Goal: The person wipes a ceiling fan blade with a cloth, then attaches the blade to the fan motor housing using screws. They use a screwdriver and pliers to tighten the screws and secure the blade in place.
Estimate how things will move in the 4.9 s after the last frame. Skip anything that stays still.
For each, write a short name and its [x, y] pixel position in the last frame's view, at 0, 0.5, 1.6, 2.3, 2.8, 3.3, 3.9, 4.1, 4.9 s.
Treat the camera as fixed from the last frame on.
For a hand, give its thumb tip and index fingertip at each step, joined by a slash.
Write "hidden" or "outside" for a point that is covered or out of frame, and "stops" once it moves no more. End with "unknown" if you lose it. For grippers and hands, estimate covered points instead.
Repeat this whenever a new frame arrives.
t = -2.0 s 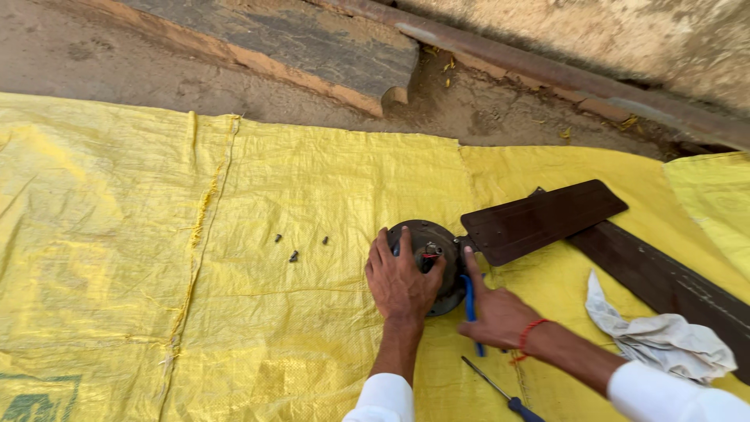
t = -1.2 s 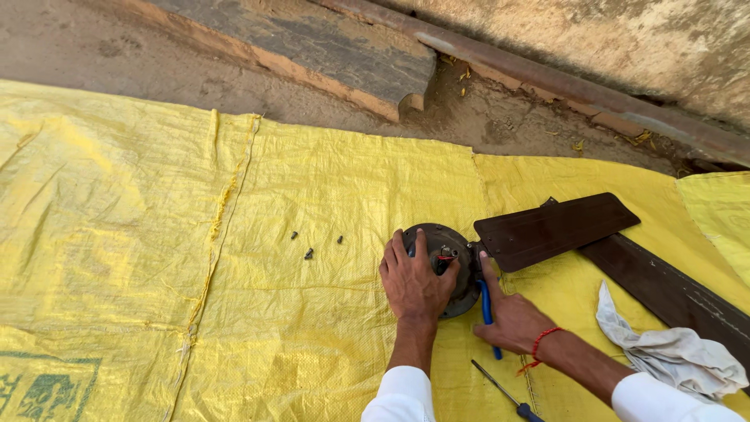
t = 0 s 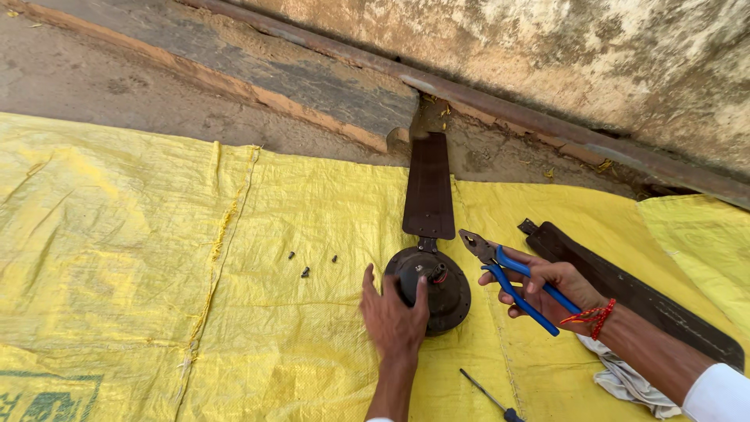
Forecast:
blue-handled pliers: [505, 271] [503, 301] [461, 265] [460, 265] [446, 274] [460, 255] [462, 265] [455, 276] [459, 257]
left hand: [427, 283]/[391, 277] [419, 273]/[392, 257] [417, 270]/[391, 258] [421, 266]/[397, 253] stops
right hand: [531, 292]/[487, 254] [510, 315]/[486, 271] [473, 296]/[456, 245] [497, 294]/[450, 252] [457, 308]/[446, 251] [498, 280]/[449, 248] [489, 299]/[453, 248] [464, 310]/[451, 252] [490, 286]/[449, 250]

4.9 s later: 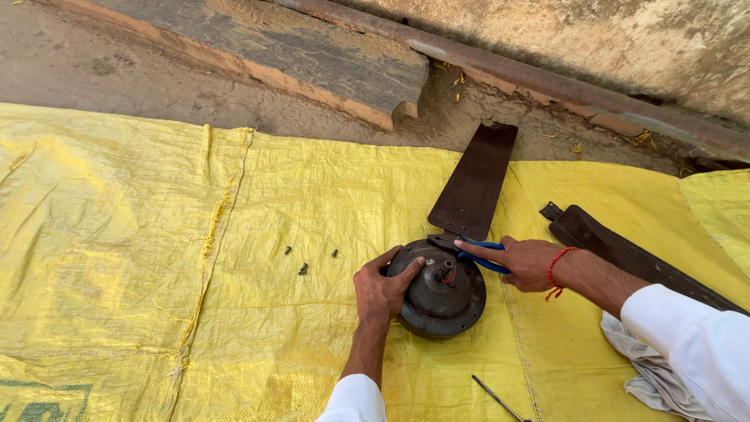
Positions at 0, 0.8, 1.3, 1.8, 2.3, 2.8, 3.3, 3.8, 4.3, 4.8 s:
blue-handled pliers: [469, 251] [474, 247] [465, 265] [468, 254] [464, 261] [466, 254] [466, 256] [468, 260] [472, 250] [455, 272]
right hand: [504, 283]/[457, 243] [512, 277]/[463, 243] [488, 301]/[457, 241] [509, 283]/[457, 244] [491, 300]/[457, 242] [501, 288]/[454, 237] [494, 296]/[459, 238] [497, 297]/[462, 239] [514, 276]/[462, 236] [469, 312]/[458, 244]

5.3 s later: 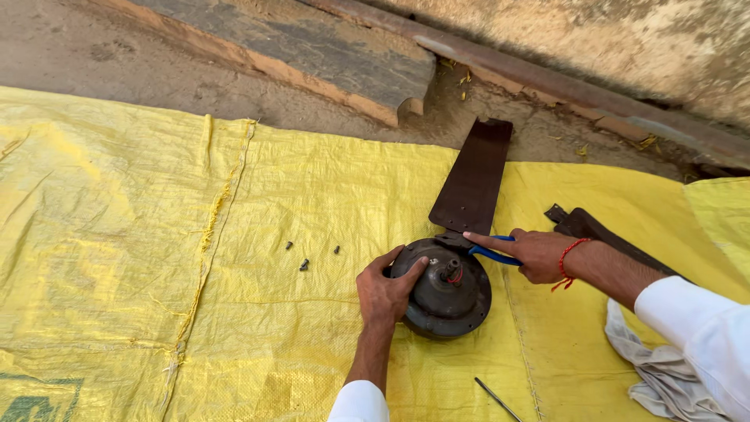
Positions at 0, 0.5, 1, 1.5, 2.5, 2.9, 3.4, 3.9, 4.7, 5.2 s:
blue-handled pliers: [479, 247] [454, 276] [480, 252] [459, 279] [463, 270] [479, 253] [472, 261] [489, 275] [504, 285] [502, 284]
left hand: [427, 261]/[398, 249] [428, 262]/[398, 250] [426, 260]/[398, 249] [427, 262]/[398, 250] [427, 261]/[399, 250] [427, 261]/[398, 250] [426, 260]/[398, 250] [425, 265]/[395, 259] [425, 274]/[397, 260] [417, 286]/[388, 278]
right hand: [527, 270]/[469, 234] [466, 309]/[462, 242] [525, 280]/[469, 237] [469, 313]/[462, 245] [471, 310]/[462, 240] [515, 288]/[467, 237] [496, 303]/[462, 238] [507, 322]/[510, 255] [525, 331]/[538, 292] [523, 333]/[535, 293]

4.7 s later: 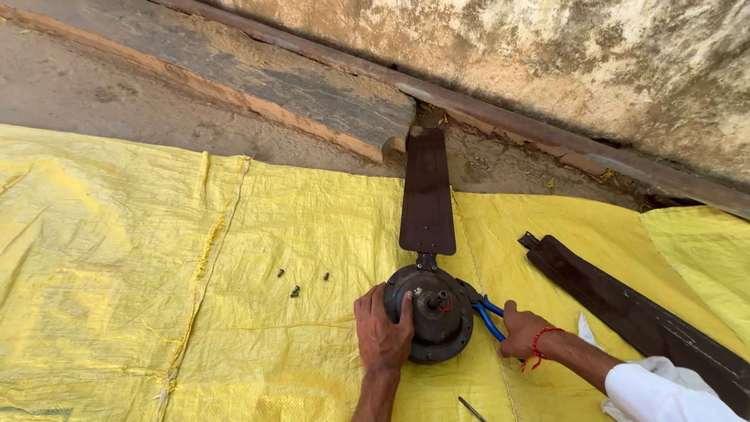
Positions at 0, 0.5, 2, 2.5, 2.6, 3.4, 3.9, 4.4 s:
ceiling fan motor housing with attached blade: [429, 312] [421, 313] [442, 299] [424, 314] stops
left hand: [408, 297]/[382, 285] [401, 308]/[374, 301] [456, 288]/[403, 267] [427, 302]/[375, 298] [425, 303]/[374, 301] [383, 309]/[371, 324] [299, 292]/[295, 279] [302, 298]/[297, 294]
right hand: [504, 353]/[514, 315] [503, 354]/[512, 316] [501, 356]/[512, 318] [500, 354]/[512, 313] [500, 354]/[512, 312] [499, 356]/[511, 319] [490, 364]/[506, 328] [486, 360]/[505, 328]

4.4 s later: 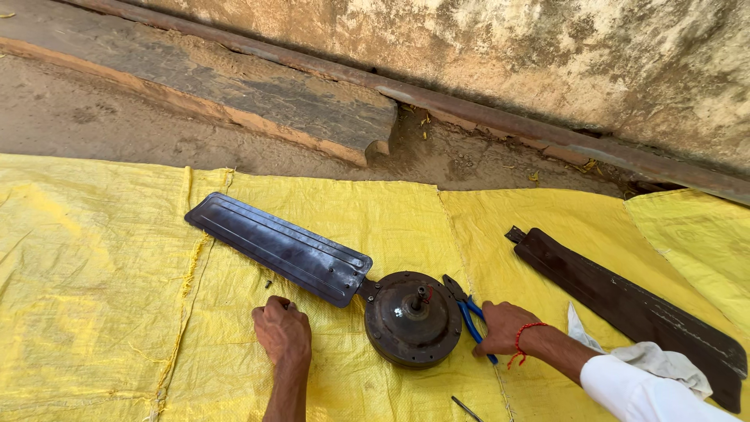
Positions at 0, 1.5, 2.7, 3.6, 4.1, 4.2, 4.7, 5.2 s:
blue-handled pliers: [468, 309] [435, 265] stops
dark brown fan blade: [625, 306] [611, 297] [629, 297] [626, 304] [605, 307] [603, 308] [598, 336] [595, 339]
left hand: [291, 308]/[286, 304] [393, 253]/[385, 246] [380, 242]/[394, 267] [441, 293]/[424, 310] [444, 298]/[428, 312] [445, 298]/[428, 313] [450, 298]/[432, 310] [416, 328]/[439, 338]
right hand: [477, 357]/[494, 323] [561, 297]/[576, 268] [573, 317]/[562, 249] [570, 337]/[545, 260] [570, 345]/[539, 267] [569, 346]/[535, 269] [577, 367]/[529, 297] [569, 376]/[531, 296]

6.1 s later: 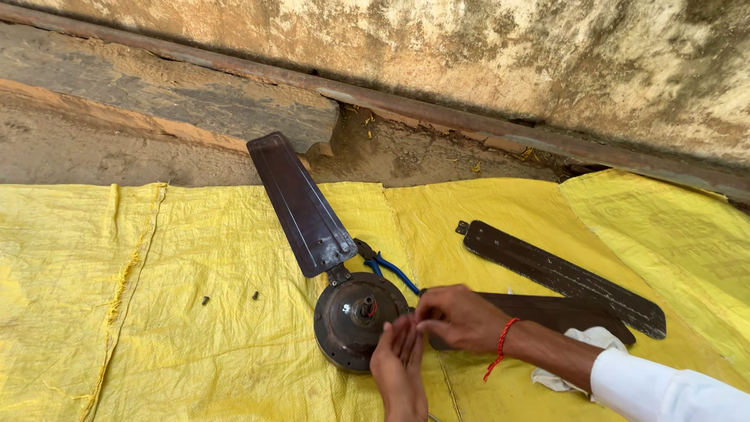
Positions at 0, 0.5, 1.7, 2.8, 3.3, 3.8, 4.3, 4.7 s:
dark brown fan blade: [527, 319] [527, 319] [520, 320] [518, 317] stops
small dark screw: hidden [481, 401] hidden hidden [412, 300] [402, 307] hidden hidden
left hand: [384, 321]/[404, 319] [384, 321]/[404, 322] [412, 339]/[401, 322] [411, 335]/[402, 322] stops
right hand: [421, 330]/[423, 325] [449, 376]/[446, 374] [433, 306]/[430, 298] [428, 296]/[430, 290] [415, 300]/[411, 292] [410, 309]/[404, 305] [407, 308]/[405, 304] [403, 309]/[408, 305]

